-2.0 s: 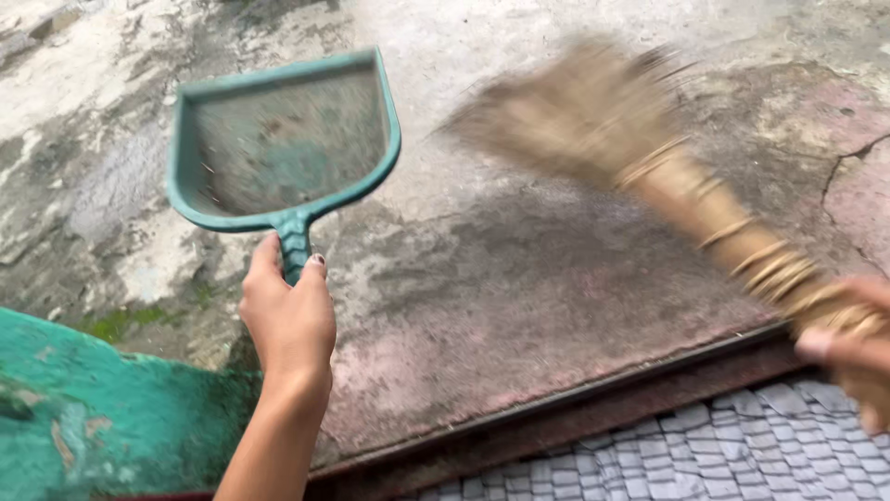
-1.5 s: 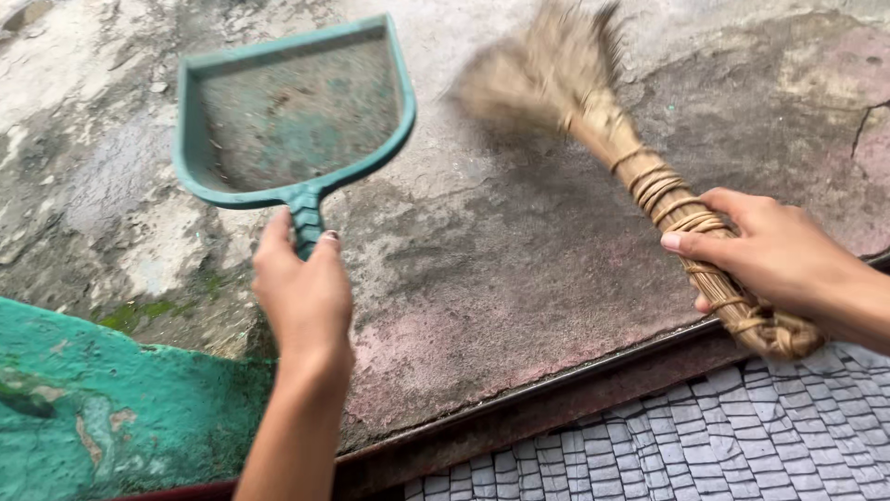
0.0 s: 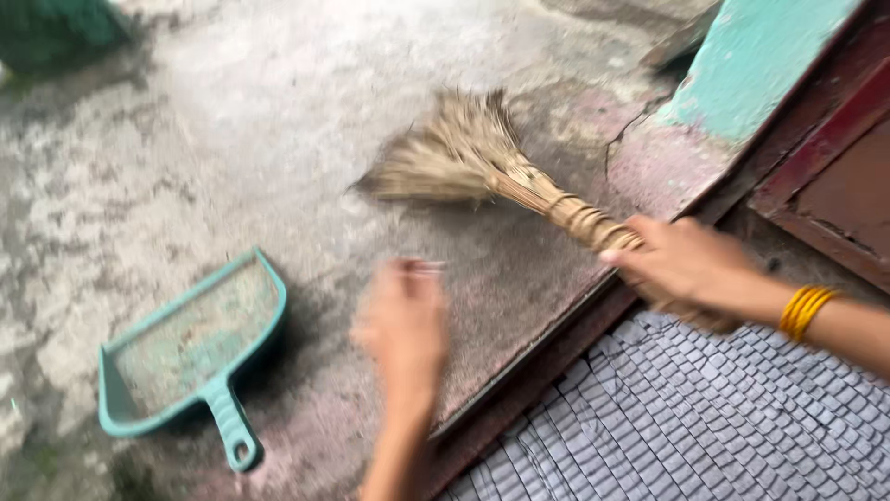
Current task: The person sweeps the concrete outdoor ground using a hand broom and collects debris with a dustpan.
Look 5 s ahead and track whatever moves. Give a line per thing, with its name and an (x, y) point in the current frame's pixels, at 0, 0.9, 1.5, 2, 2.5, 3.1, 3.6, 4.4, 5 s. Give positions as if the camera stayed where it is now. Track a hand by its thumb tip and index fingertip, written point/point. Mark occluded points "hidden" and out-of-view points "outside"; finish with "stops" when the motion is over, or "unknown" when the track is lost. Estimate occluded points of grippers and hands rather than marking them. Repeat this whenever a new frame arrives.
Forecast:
teal plastic dustpan: (197, 351) (197, 351) (197, 351) (197, 351) (197, 351) (197, 351) (197, 351) (191, 365) (227, 193)
straw hand broom: (535, 195) (369, 241) (469, 171) (490, 153) (489, 159) (532, 137) (452, 170) (486, 141) (492, 155)
left hand: (422, 267)/(418, 271) (377, 271)/(343, 290) (481, 185)/(448, 202) (499, 173)/(462, 176) (485, 163)/(457, 174) (520, 141)/(509, 141) (337, 197)/(331, 200) (240, 414)/(200, 428) (233, 237)/(204, 248)
right hand: (609, 254)/(635, 259) (446, 251)/(428, 280) (528, 202)/(515, 223) (522, 207)/(521, 210) (551, 190)/(554, 189) (524, 131)/(523, 151) (448, 171)/(457, 176) (479, 148)/(485, 149) (489, 179)/(498, 163)

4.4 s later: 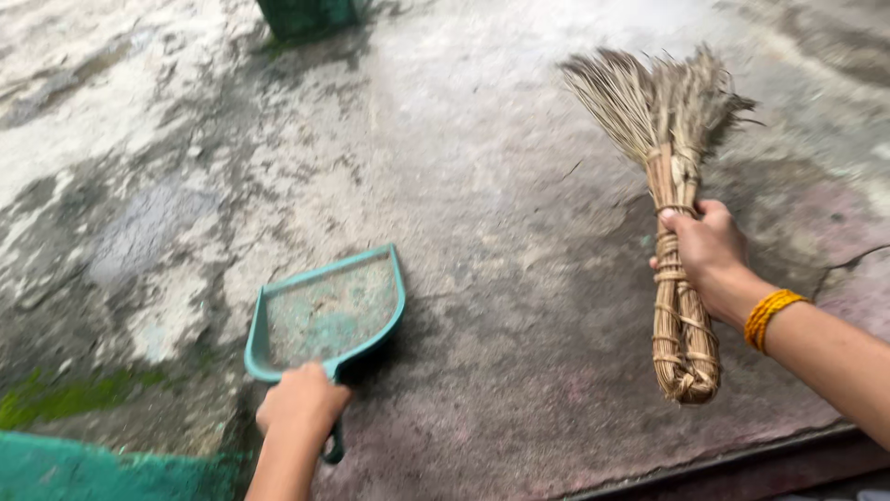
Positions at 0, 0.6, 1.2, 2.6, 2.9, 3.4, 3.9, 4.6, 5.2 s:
teal plastic dustpan: (328, 320) (394, 183) (390, 146) (339, 143) (385, 138) (439, 127) (427, 148) (527, 198) (475, 210)
straw hand broom: (676, 206) (677, 212) (746, 140) (521, 168) (632, 169) (627, 212) (750, 214) (716, 177) (658, 140)
left hand: (349, 393)/(319, 389) (388, 230)/(364, 232) (400, 196)/(384, 200) (369, 201)/(349, 204) (399, 195)/(380, 197) (449, 182)/(431, 183) (437, 197)/(420, 196) (480, 199)/(474, 192) (425, 210)/(419, 202)
right hand: (664, 213)/(672, 213) (663, 241)/(682, 222) (720, 181)/(747, 162) (563, 214)/(545, 175) (675, 223)/(671, 180) (706, 268)/(688, 227) (864, 290)/(829, 246) (755, 239)/(761, 181) (682, 193)/(692, 140)

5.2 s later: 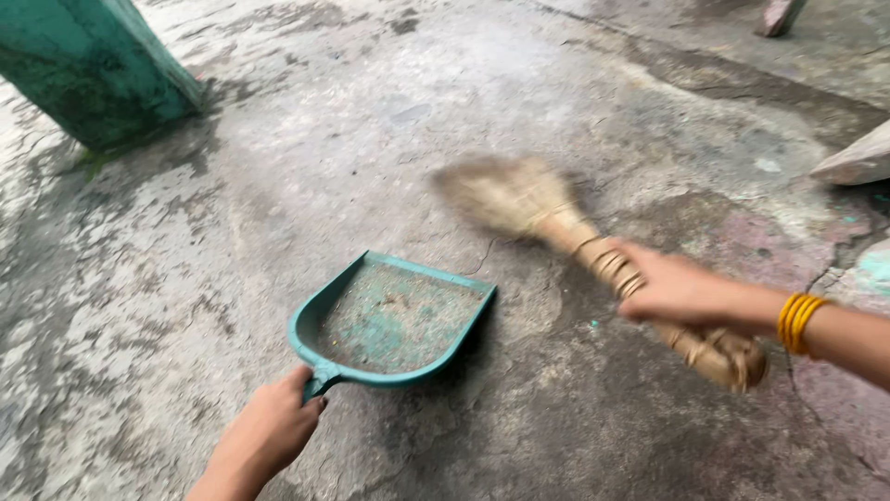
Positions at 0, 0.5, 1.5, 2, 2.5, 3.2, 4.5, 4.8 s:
teal plastic dustpan: (389, 323) (369, 366) (328, 395) (308, 404) (128, 351) (107, 366) (361, 331) (345, 318)
straw hand broom: (587, 248) (663, 277) (514, 307) (494, 306) (521, 265) (430, 327) (576, 219) (519, 262)
left hand: (319, 399)/(309, 383) (281, 446)/(276, 427) outside/(237, 479) outside/(217, 495) (162, 500)/(136, 485) outside (306, 425)/(292, 404) (298, 406)/(281, 385)
right hand: (636, 314)/(621, 240) (677, 348)/(665, 279) (614, 372)/(576, 299) (568, 361)/(536, 302) (592, 337)/(572, 272) (486, 386)/(462, 327) (612, 285)/(604, 220) (613, 323)/(567, 252)

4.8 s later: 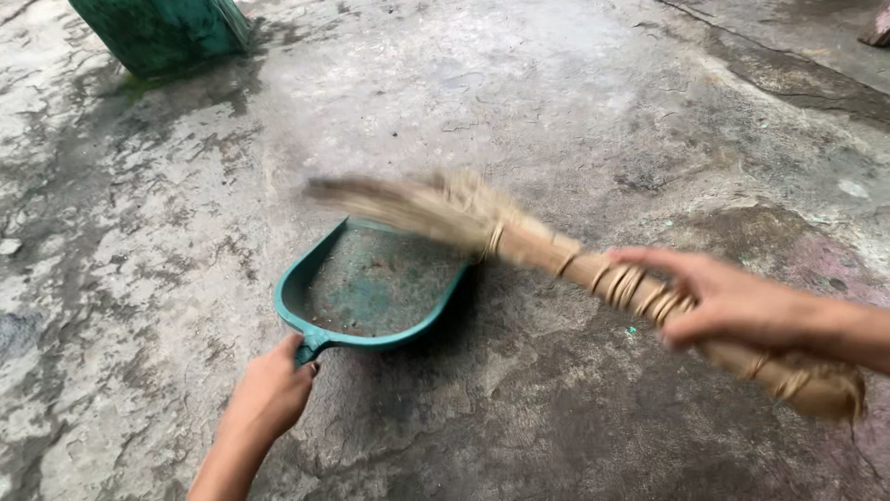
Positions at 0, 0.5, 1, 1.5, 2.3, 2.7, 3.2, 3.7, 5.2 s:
teal plastic dustpan: (370, 285) (340, 311) (340, 332) (316, 340) (207, 278) (202, 255) (339, 306) (384, 307) (323, 347)
straw hand broom: (563, 257) (541, 214) (613, 220) (543, 282) (518, 311) (542, 381) (632, 222) (668, 233) (598, 236)
left hand: (314, 365)/(300, 342) (275, 403)/(267, 383) (256, 430)/(246, 400) (246, 446)/(232, 419) (199, 413)/(165, 396) (215, 389)/(177, 374) (277, 403)/(259, 370) (305, 392)/(303, 376) (254, 442)/(239, 415)
right hand: (659, 341)/(618, 254) (575, 278)/(573, 221) (630, 285)/(611, 237) (629, 382)/(574, 297) (607, 387)/(580, 345) (703, 446)/(660, 419) (722, 308)/(688, 236) (698, 319)/(712, 238) (652, 325)/(646, 289)

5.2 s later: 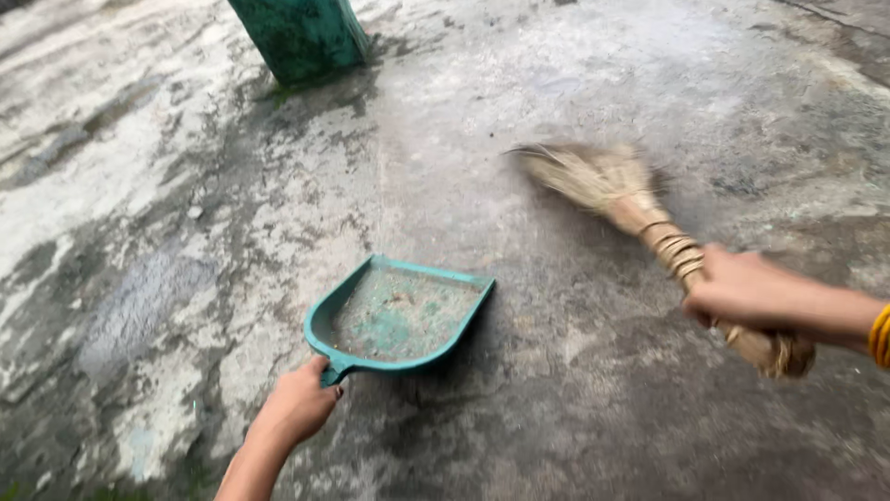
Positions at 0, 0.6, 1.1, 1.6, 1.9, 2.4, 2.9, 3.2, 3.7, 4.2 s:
teal plastic dustpan: (396, 316) (252, 338) (285, 309) (290, 300) (285, 290) (293, 356) (286, 348) (258, 359) (272, 349) (184, 340)
straw hand broom: (656, 234) (522, 167) (395, 251) (559, 105) (530, 129) (386, 254) (404, 178) (421, 225) (426, 178) (409, 174)
left hand: (340, 385)/(329, 363) (225, 418)/(212, 406) (268, 373)/(257, 372) (276, 375)/(265, 372) (266, 373)/(254, 364) (280, 451)/(256, 442) (255, 445)/(234, 437) (236, 459)/(212, 452) (253, 436)/(236, 434) (209, 421)/(188, 430)
right hand: (703, 321)/(704, 288) (566, 236)/(574, 216) (471, 287)/(459, 269) (646, 155)/(625, 133) (587, 153)/(585, 139) (460, 277)/(450, 259) (467, 201)/(456, 184) (500, 243)/(483, 228) (475, 201)/(471, 183) (512, 220)/(491, 190)

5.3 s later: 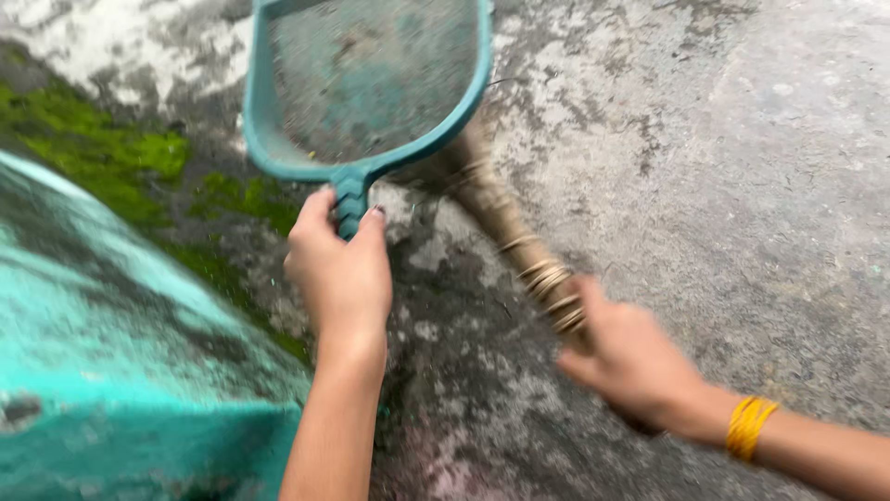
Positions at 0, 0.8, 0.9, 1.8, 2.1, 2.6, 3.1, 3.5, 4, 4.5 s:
teal plastic dustpan: (364, 81) (324, 86) (332, 82) (390, 79) (420, 91) (532, 130) (541, 189) (539, 184) (521, 204) (525, 206)
straw hand broom: (515, 239) (545, 174) (482, 219) (679, 157) (592, 249) (768, 128) (831, 126) (791, 146) (762, 182) (780, 214)
left hand: (374, 213)/(347, 201) (361, 211)/(348, 204) (367, 212)/(356, 204) (408, 206)/(392, 196) (441, 206)/(424, 199) (492, 226)/(470, 204) (494, 257)/(479, 245) (495, 255)/(481, 245) (478, 269)/(464, 254) (478, 274)/(463, 252)
right hand: (572, 354)/(572, 296) (599, 270)/(603, 229) (544, 312)/(535, 267) (716, 277)/(726, 240) (696, 336)/(683, 301) (853, 202)/(833, 199) (843, 185)/(838, 187) (883, 229)/(854, 220) (879, 244)/(852, 240) (888, 284)/(866, 277)

